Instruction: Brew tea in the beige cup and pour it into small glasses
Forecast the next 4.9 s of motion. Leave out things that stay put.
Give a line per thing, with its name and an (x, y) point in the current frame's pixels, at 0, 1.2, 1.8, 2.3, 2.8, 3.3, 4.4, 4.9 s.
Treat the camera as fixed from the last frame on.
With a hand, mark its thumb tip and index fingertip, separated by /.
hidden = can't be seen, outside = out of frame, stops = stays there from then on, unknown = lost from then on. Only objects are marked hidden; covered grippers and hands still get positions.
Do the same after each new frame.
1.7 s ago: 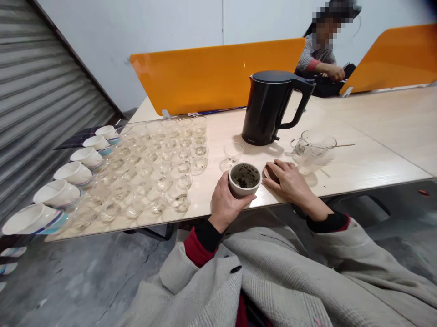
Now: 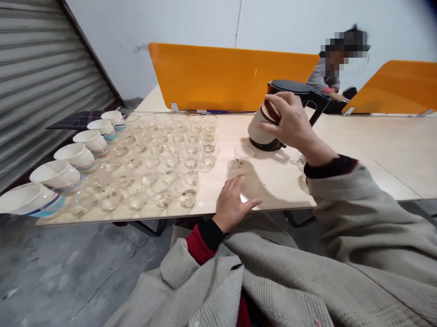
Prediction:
beige cup: (263, 127) (237, 137) stops
round wooden lid: (271, 111) (240, 127) stops
black electric kettle: (290, 104) (290, 104) (290, 104) (290, 104) (289, 111) (288, 117) (330, 195) (324, 193)
small clear cup: (243, 156) (243, 156) (245, 163) (247, 167) stops
left hand: (261, 201)/(248, 176) (256, 197)/(249, 180) (244, 189)/(242, 176) (245, 189)/(241, 172) (248, 191)/(244, 173) (247, 190)/(244, 174) (320, 218)/(299, 188) (312, 206)/(306, 189)
right hand: (258, 124)/(263, 98) (235, 131)/(234, 116) (242, 165)/(240, 149) (293, 125)/(307, 106) unknown

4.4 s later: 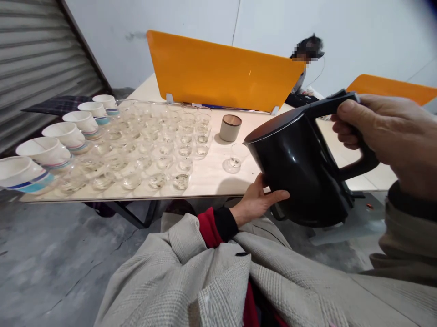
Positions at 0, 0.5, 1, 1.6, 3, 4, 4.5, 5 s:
black electric kettle: (300, 167) (298, 165) (295, 163) (294, 163) (305, 155) hidden hidden (272, 116)
left hand: (294, 191)/(280, 172) (288, 182)/(286, 173) (286, 179)/(283, 171) (283, 178)/(282, 174) (291, 178)/(282, 162) (228, 171)/(228, 164) stops

